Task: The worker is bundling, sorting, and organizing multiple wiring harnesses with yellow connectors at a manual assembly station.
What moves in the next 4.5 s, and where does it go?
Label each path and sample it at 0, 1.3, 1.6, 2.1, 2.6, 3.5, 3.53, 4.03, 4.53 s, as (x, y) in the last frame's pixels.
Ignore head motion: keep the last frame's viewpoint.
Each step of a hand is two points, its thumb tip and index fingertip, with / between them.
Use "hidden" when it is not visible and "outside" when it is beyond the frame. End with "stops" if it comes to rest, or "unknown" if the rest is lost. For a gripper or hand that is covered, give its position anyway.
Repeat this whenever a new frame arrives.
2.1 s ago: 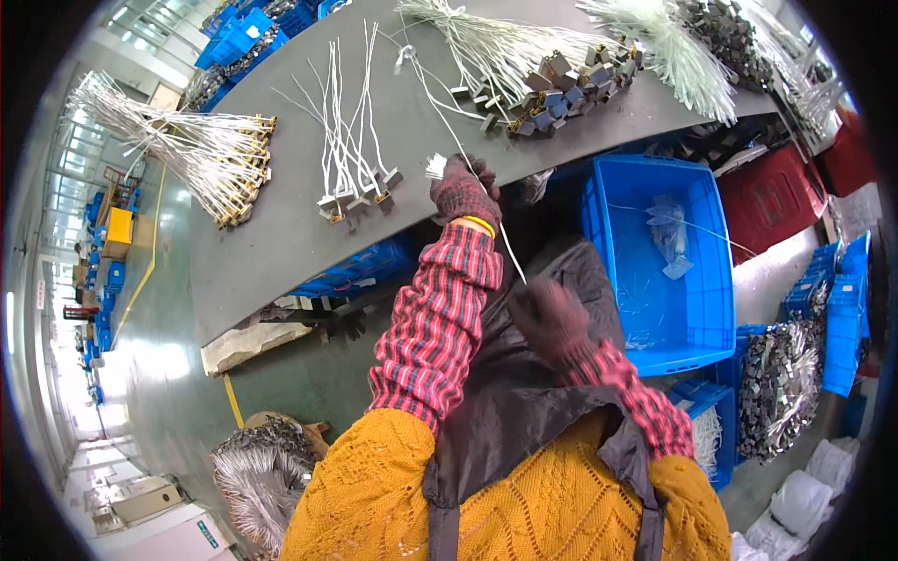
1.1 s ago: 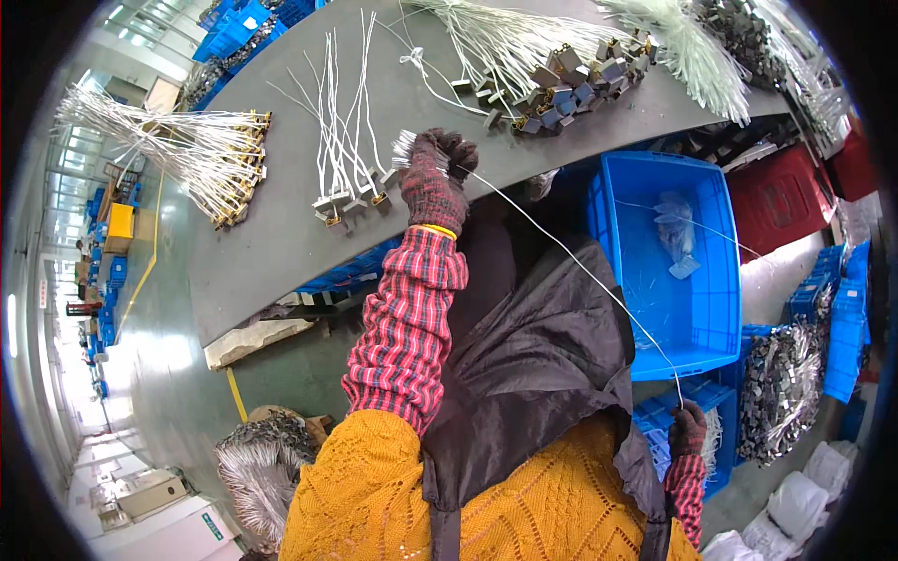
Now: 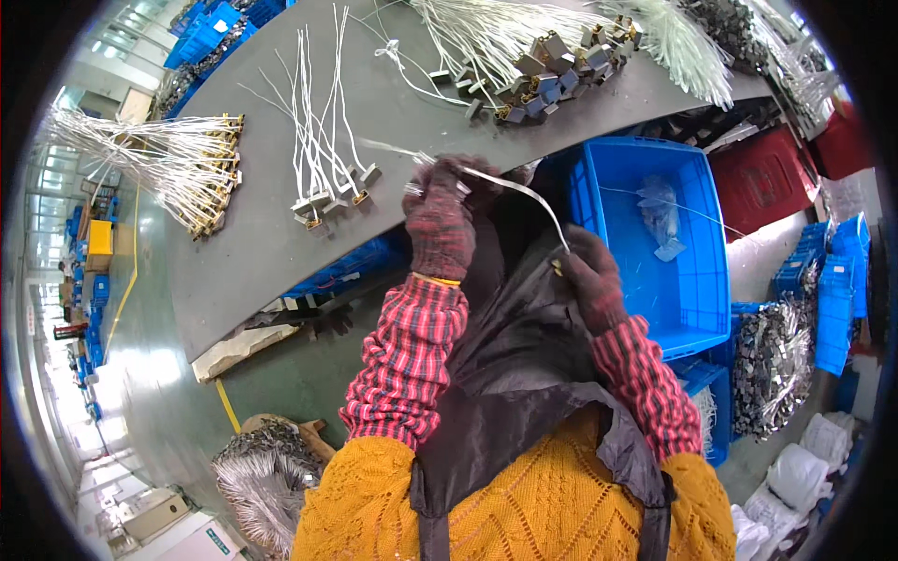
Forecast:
white wire harness with yellow connector: (474, 173) (413, 164) (346, 124) hidden hidden hidden hidden hidden hidden
white wire harness with yellow connector: hidden hidden hidden (414, 108) (539, 250) (561, 256) (560, 255) (547, 251) (360, 147)
bunch of short white sleeves: (421, 180) (406, 188) (370, 169) (341, 172) (427, 146) (391, 141) (389, 142) (373, 151) (417, 190)
left hand: (456, 165)/(470, 163) (428, 173)/(445, 170) (401, 161)/(415, 167) (360, 165)/(374, 165) (448, 140)/(462, 143) (410, 132)/(423, 129) (408, 132)/(421, 128) (395, 140)/(409, 137) (440, 181)/(459, 182)
right hand: (567, 262)/(566, 242) (546, 281)/(547, 251) (433, 202)/(439, 158) (469, 179)/(465, 172) (643, 370)/(645, 357) (666, 406)/(668, 395) (667, 406)/(668, 395) (671, 397)/(668, 385) (483, 220)/(493, 178)

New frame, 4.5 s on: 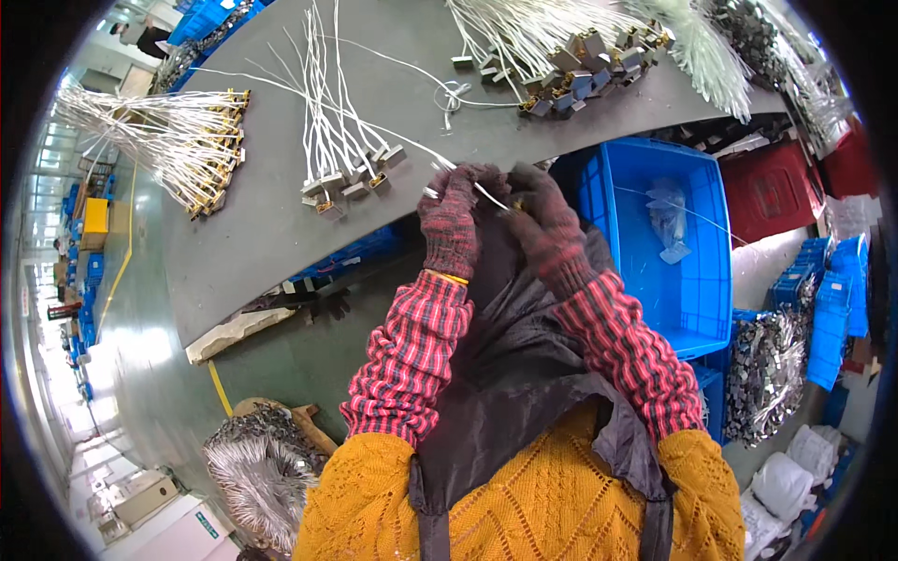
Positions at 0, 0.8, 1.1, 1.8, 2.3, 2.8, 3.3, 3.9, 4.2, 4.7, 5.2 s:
white wire harness with yellow connector: (379, 129) (362, 96) stops
white wire harness with yellow connector: hidden (551, 32) (590, 147) (598, 269) (583, 265) (452, 177) (422, 159) (410, 157) (390, 145) (394, 141) (395, 168)
bunch of short white sleeves: (438, 178) (425, 157) (556, 138) (433, 134) (445, 132) (399, 159) (379, 158) (373, 163) (396, 175) (397, 174) (372, 174)
left hand: (463, 171)/(482, 173) (456, 146)/(476, 153) (583, 134)/(593, 141) (454, 124)/(470, 122) (468, 128)/(484, 128) (425, 146)/(448, 142) (406, 144)/(425, 136) (397, 146)/(414, 145) (423, 162)/(442, 162) (426, 166)/(445, 164) (399, 160)/(414, 156)
right hand: (507, 215)/(519, 172) (591, 115)/(604, 92) (618, 300)/(629, 284) (671, 415)/(674, 408) (667, 399)/(666, 389) (556, 267)/(562, 234) (521, 251)/(525, 216) (534, 275)/(534, 253) (517, 248)/(528, 205) (519, 248)/(524, 202) (516, 271)/(520, 229)

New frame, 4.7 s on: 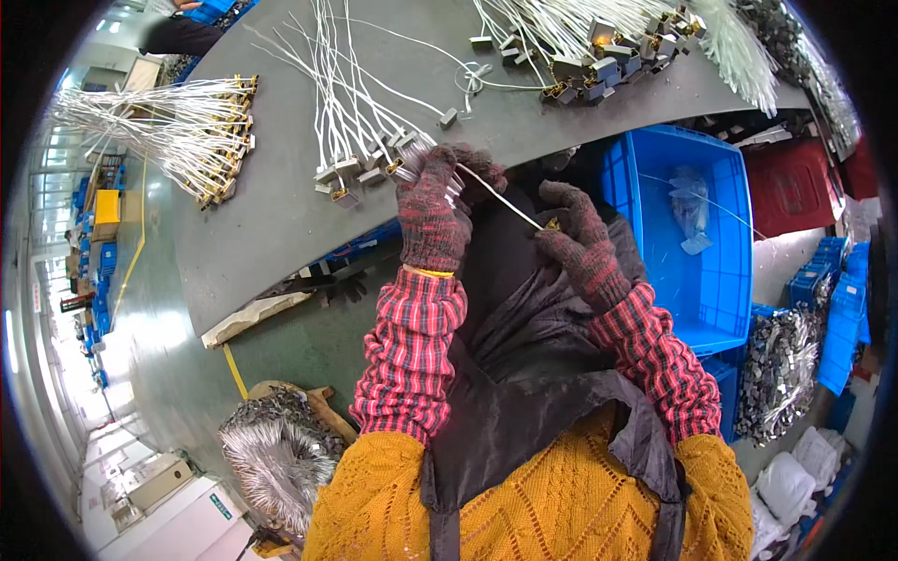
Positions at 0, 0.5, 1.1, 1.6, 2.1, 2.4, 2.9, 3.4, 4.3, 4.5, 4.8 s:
white wire harness with yellow connector: (407, 125) (409, 154) (355, 73) hidden hidden hidden hidden hidden hidden hidden hidden
white wire harness with yellow connector: (449, 55) (449, 55) (449, 55) (433, 51) (435, 50) (429, 54) (531, 148) (600, 205) (557, 189) (489, 93) (429, 105)
bunch of short white sleeves: (411, 160) (384, 160) (366, 115) (483, 58) (463, 66) (388, 104) (418, 53) (416, 55) (434, 94) (542, 160) (445, 132)
knotted white tie strip: (473, 77) (473, 77) (473, 77) (469, 74) (464, 72) (437, 64) (436, 33) (444, 43) (459, 65) stops
left hand: (442, 151)/(462, 149) (412, 145)/(429, 141) (395, 121)/(400, 127) (486, 64)/(486, 72) (463, 55)/(470, 57) (416, 98)/(433, 94) (437, 45)/(454, 48) (440, 43)/(453, 47) (461, 94)/(479, 92) (564, 166)/(584, 176) (471, 127)/(494, 129)
right hand: (541, 239)/(547, 189) (537, 262)/(542, 218) (549, 139)/(539, 98) (560, 87)/(546, 74) (580, 100)/(555, 84) (567, 130)/(544, 119) (635, 307)/(645, 292) (691, 381)/(696, 367) (678, 354)/(676, 341) (618, 253)/(615, 232) (555, 226)/(569, 180)

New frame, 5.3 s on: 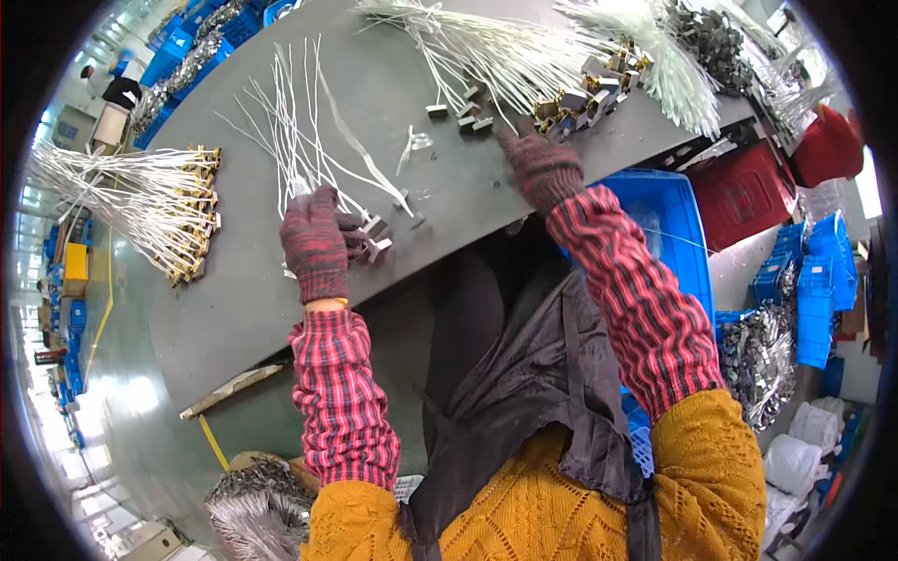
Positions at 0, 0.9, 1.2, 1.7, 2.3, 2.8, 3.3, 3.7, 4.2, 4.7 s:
white wire harness with yellow connector: (345, 133) (362, 122) stops
white wire harness with yellow connector: (470, 67) (581, 322) (568, 315) (421, 198) (332, 167) (345, 171) stops
white wire harness with yellow connector: hidden hidden hidden hidden hidden (459, 137) (517, 227) (579, 278) (570, 280) (392, 182)
white wire harness with yellow connector: hidden hidden hidden hidden hidden (459, 125) (522, 147) stops
bunch of short white sleeves: (299, 192) (421, 190) (383, 186) (441, 221) (356, 197) (425, 218) (430, 158) (418, 145) (432, 155) (398, 223)
left hand: (333, 194)/(341, 197) (450, 179)/(463, 174) (406, 173)/(421, 167) (467, 223)/(486, 225) (370, 199)/(374, 200) (464, 232)/(460, 224) (488, 164)/(480, 157) (457, 141)/(460, 139) (470, 165)/(493, 170) (446, 215)/(466, 208)
right hand: (509, 157)/(502, 134) (659, 418)/(660, 406) (660, 418)/(661, 408) (548, 290)/(555, 251) (440, 161)/(470, 118) (508, 232)/(523, 195) (599, 377)/(606, 368) (657, 419)/(656, 411) (649, 404)/(646, 398) (537, 308)/(532, 278)

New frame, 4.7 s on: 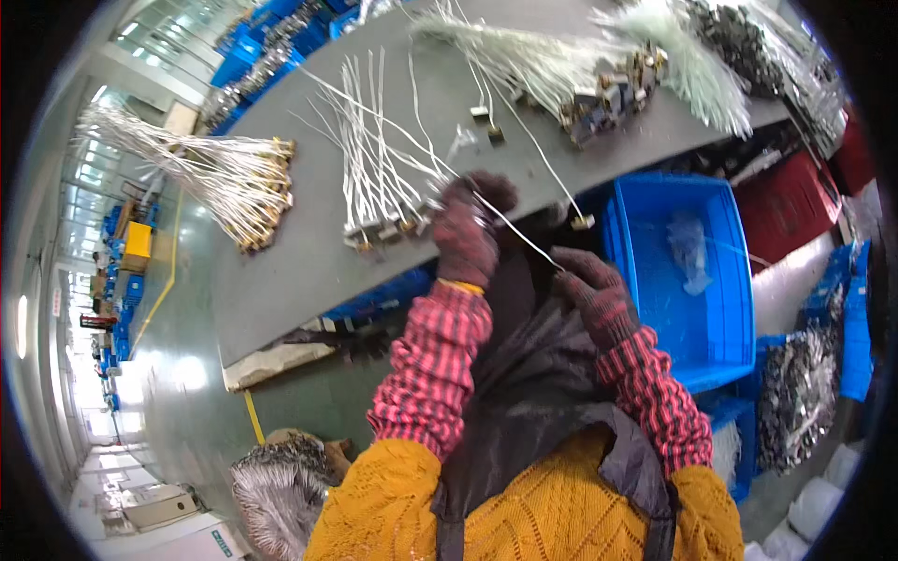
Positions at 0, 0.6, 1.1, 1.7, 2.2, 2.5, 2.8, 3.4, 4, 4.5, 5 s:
white wire harness with yellow connector: (438, 161) (363, 140) hidden hidden hidden hidden hidden hidden hidden hidden hidden
white wire harness with yellow connector: (526, 130) (523, 131) (534, 175) (604, 286) (590, 279) (483, 172) (418, 164) (355, 128) hidden hidden hidden
white wire harness with yellow connector: (484, 87) (484, 87) (484, 87) (484, 87) (484, 87) (484, 87) (484, 87) (493, 80) (557, 226) (606, 289) (524, 197)
bunch of short white sleeves: (441, 194) (360, 175) (524, 211) (453, 162) (475, 169) (492, 214) (424, 193) (357, 181) (500, 180) (435, 163) (519, 210)
left hand: (480, 189)/(499, 185) (374, 171)/(384, 176) (547, 203)/(556, 206) (475, 150)/(489, 149) (502, 167)/(518, 167) (521, 198)/(539, 204) (448, 186)/(468, 180) (373, 175)/(392, 180) (515, 173)/(531, 178) (454, 150)/(476, 150) (542, 206)/(559, 211)
right hand: (562, 281)/(560, 255) (567, 215)/(590, 193) (607, 314)/(610, 297) (689, 434)/(695, 422) (679, 405)/(683, 394) (589, 283)/(594, 254) (518, 266)/(529, 226) (500, 144)/(502, 132) (657, 394)/(662, 380) (689, 430)/(693, 422) (634, 344)/(644, 311)

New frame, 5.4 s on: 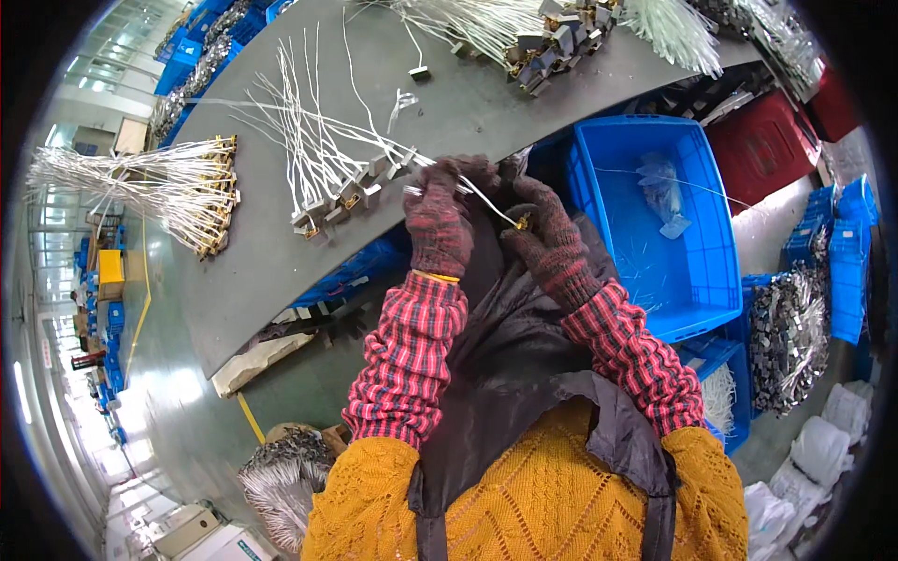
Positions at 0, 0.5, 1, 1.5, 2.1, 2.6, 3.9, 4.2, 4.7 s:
white wire harness with yellow connector: (404, 149) (287, 125) hidden hidden hidden hidden hidden hidden hidden
white wire harness with yellow connector: (411, 35) (411, 35) (392, 25) (447, 77) (580, 223) (576, 215) (452, 134) (442, 136) (374, 75)
bunch of short white sleeves: (417, 177) (293, 178) (272, 205) (444, 155) (395, 130) (386, 129) (431, 146) (430, 158) (446, 165)
left hand: (451, 162)/(469, 162) (310, 173)/(324, 174) (267, 194)/(288, 184) (479, 147)/(488, 151) (413, 118)/(431, 114) (405, 118)/(417, 114) (467, 144)/(475, 143) (455, 146)/(471, 147) (476, 157)/(486, 159)
right hand: (505, 234)/(512, 187) (419, 144)/(421, 126) (426, 77)/(422, 68) (512, 236)/(507, 216) (685, 378)/(688, 367) (680, 377)/(682, 364) (597, 273)/(589, 258) (585, 274)/(586, 244) (492, 191)/(508, 147)

